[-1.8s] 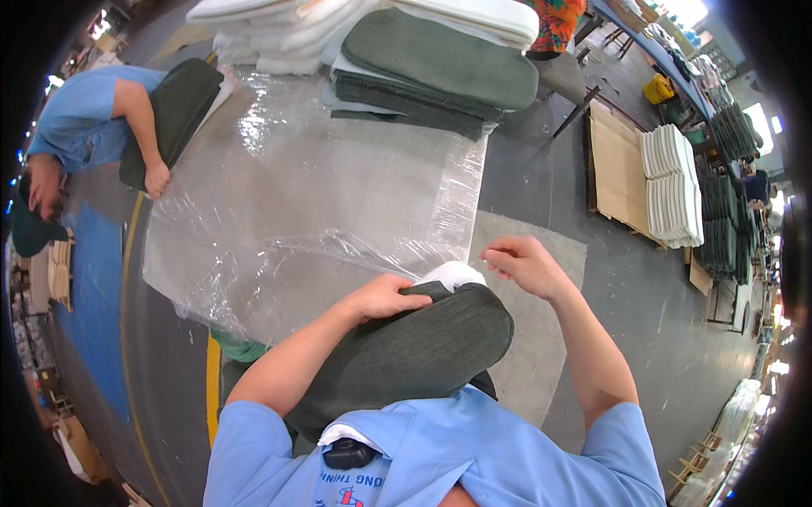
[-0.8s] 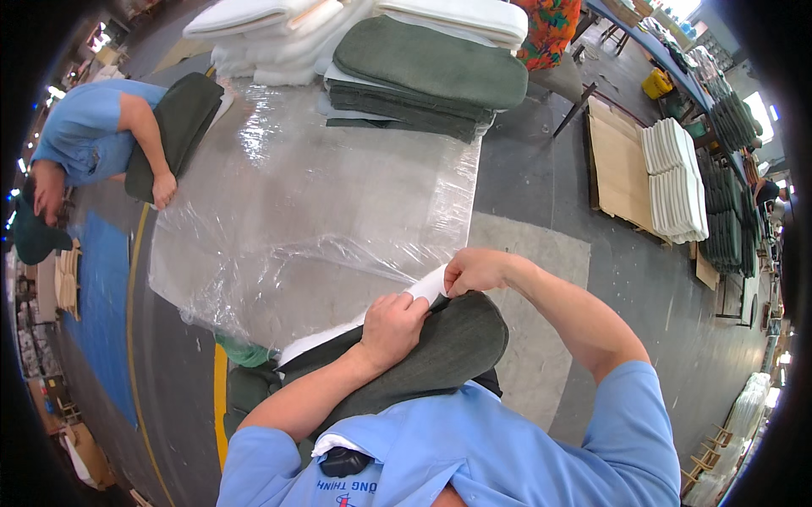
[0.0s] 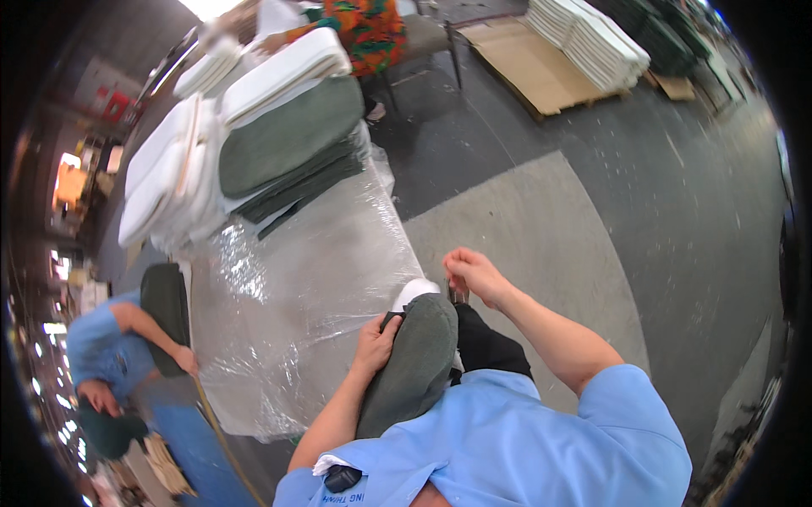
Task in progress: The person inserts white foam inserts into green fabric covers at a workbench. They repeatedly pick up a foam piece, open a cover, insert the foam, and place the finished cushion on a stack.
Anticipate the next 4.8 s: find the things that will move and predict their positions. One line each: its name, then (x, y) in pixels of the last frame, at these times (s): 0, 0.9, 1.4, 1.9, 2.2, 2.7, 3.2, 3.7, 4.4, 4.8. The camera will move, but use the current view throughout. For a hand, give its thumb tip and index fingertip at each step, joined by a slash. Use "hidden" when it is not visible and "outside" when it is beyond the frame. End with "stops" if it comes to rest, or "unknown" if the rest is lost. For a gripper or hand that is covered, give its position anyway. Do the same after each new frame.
green fabric cover with white foam insert: (409, 365) (382, 355) (414, 341) (435, 343) (433, 337) (434, 333) (429, 348) (438, 337) (410, 337) (418, 324)
left hand: (398, 318)/(404, 320) (375, 301)/(390, 311) (413, 280)/(415, 285) (422, 279)/(417, 291) (426, 276)/(419, 285) (434, 267)/(423, 278) (430, 256)/(424, 265) (433, 267)/(425, 274) (406, 273)/(401, 284) (420, 276)/(411, 278)
right hand: (439, 271)/(434, 273) (416, 311)/(416, 300) (451, 280)/(447, 273) (469, 255)/(439, 274) (458, 247)/(433, 275) (442, 263)/(423, 289) (442, 240)/(427, 267) (433, 270)/(417, 292) (437, 277)/(428, 292) (423, 256)/(428, 259)

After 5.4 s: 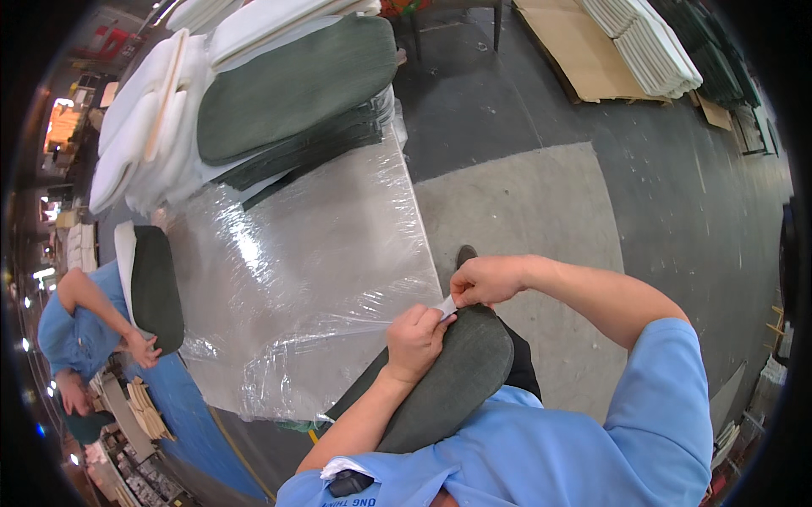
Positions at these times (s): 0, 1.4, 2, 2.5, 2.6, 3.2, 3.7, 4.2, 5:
green fabric cover with white foam insert: (434, 383) (457, 377) (462, 378) (460, 381) (460, 383) (453, 382) (468, 361) (450, 359) (318, 328)
left hand: (451, 315)/(439, 317) (475, 292)/(466, 297) (471, 293)/(463, 295) (466, 302)/(459, 306) (464, 303)/(457, 307) (457, 298)/(465, 276) (446, 295)/(448, 261) (337, 395)/(350, 394) (290, 393)/(272, 359)
right hand: (457, 303)/(461, 304) (485, 292)/(488, 298) (477, 299)/(479, 302) (459, 332)/(450, 337) (465, 324)/(457, 330) (473, 328)/(497, 325) (452, 331)/(454, 333) (450, 325)/(452, 328) (411, 363)/(415, 318)

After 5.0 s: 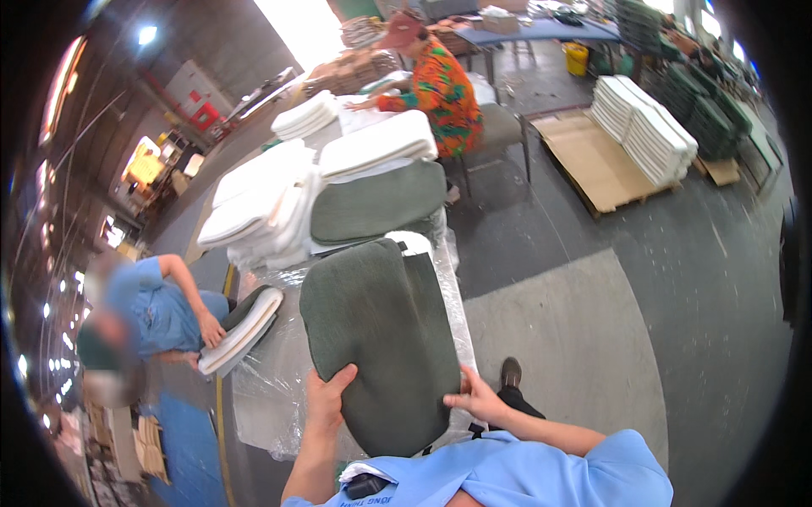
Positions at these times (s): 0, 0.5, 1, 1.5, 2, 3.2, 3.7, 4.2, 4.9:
green fabric cover with white foam insert: (381, 345) (415, 384) (436, 401) (442, 404) (442, 404) (445, 406) (485, 420) (475, 423) (488, 432)
left hand: (354, 368)/(346, 350) (394, 406)/(382, 379) (417, 422)/(404, 393) (435, 418)/(433, 367) (483, 346)/(483, 349) (499, 380)/(490, 373) (524, 371)/(514, 374) (500, 359)/(493, 369) (502, 365)/(498, 373)
right hand: (444, 394)/(450, 366) (475, 357)/(485, 347) (488, 365)/(487, 364) (485, 367)/(483, 368) (490, 373)/(489, 371) (497, 371)/(481, 369) (527, 371)/(506, 372) (500, 360)/(489, 370) (507, 384)/(503, 384)

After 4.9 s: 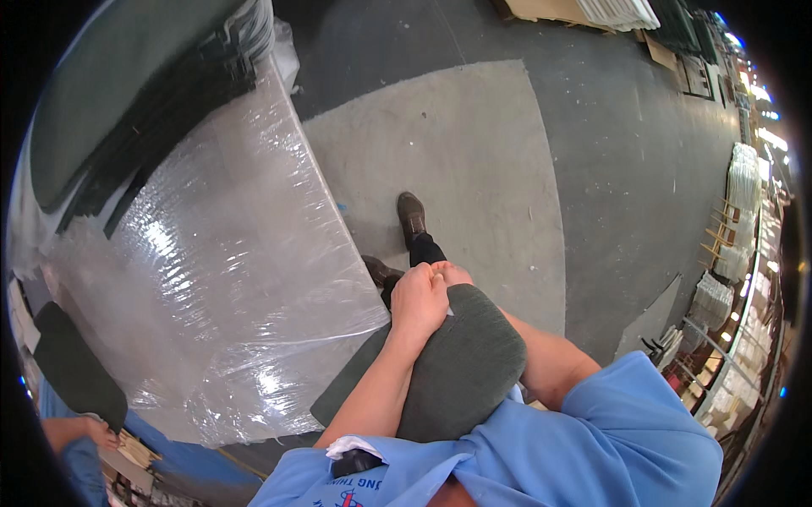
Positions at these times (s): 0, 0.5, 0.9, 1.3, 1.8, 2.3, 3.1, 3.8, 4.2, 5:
green fabric cover with white foam insert: (438, 365) (437, 358) (413, 359) (422, 360) (401, 375) (404, 363) (384, 361) (377, 368) (373, 362) (370, 359)
left hand: (437, 273)/(431, 283) (425, 270)/(418, 279) (407, 270)/(396, 285) (406, 268)/(397, 286) (353, 298)/(353, 289) (338, 374)/(338, 373) (330, 395)/(334, 389) (322, 395)/(331, 392) (317, 392)/(327, 390) (314, 388)/(323, 386)
right hand: (431, 269)/(424, 270) (408, 262)/(402, 265) (417, 249)/(409, 256) (486, 255)/(448, 263) (448, 222)/(426, 252) (360, 221)/(363, 236) (310, 309)/(309, 283) (308, 318)/(320, 316) (298, 320)/(308, 315) (294, 315)/(305, 312)

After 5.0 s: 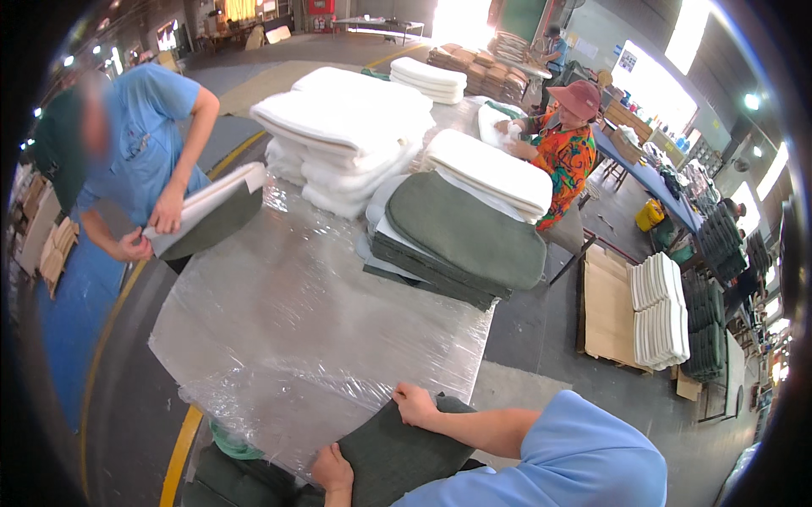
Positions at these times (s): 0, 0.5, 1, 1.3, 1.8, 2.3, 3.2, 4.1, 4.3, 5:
green fabric cover with white foam insert: (396, 454) (400, 446) (399, 446) (398, 444) (401, 446) (396, 448) (397, 457) (380, 446) (385, 434) (345, 452)
left hand: (334, 442)/(333, 451) (333, 439)/(331, 444) (332, 439)/(327, 442) (333, 439)/(328, 444) (334, 442)/(333, 450) (320, 449)/(314, 445) (336, 491)/(329, 482) (281, 486)/(281, 468) (265, 484)/(274, 458) (225, 366)/(242, 362)
right hand: (394, 394)/(395, 399) (389, 394)/(391, 400) (389, 396)/(391, 400) (389, 395)/(390, 400) (390, 396)/(393, 400) (386, 398)/(382, 383) (427, 421)/(443, 392) (469, 363)/(452, 368) (502, 348)/(468, 352) (425, 451)/(405, 453)

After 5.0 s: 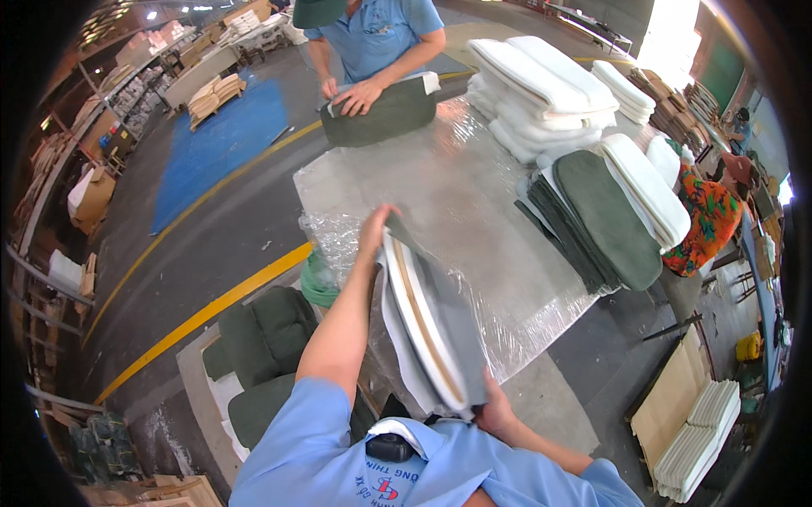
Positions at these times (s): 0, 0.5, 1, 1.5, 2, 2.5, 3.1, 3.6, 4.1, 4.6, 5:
green fabric cover with white foam insert: (426, 323) (434, 319) (441, 331) (495, 330) (509, 331) (504, 326) (501, 323) (497, 300) (497, 259) (501, 297) (499, 308)
left hand: (386, 201)/(398, 210) (363, 220)/(366, 227) (364, 393)/(355, 361) (454, 426)/(448, 366) (473, 430)/(476, 366) (448, 383)/(466, 362) (481, 318)/(492, 330) (480, 290)/(491, 302) (502, 213)/(505, 243) (471, 298)/(489, 314) (474, 330)/(480, 341)
right hand: (484, 368)/(464, 364) (532, 361)/(499, 354) (551, 257)/(518, 262) (519, 238)/(510, 226) (522, 236)/(520, 234) (509, 233)/(504, 232) (534, 238)/(522, 253) (521, 235)/(509, 251) (514, 245)/(506, 258) (524, 247)/(517, 258) (526, 263)/(513, 275)

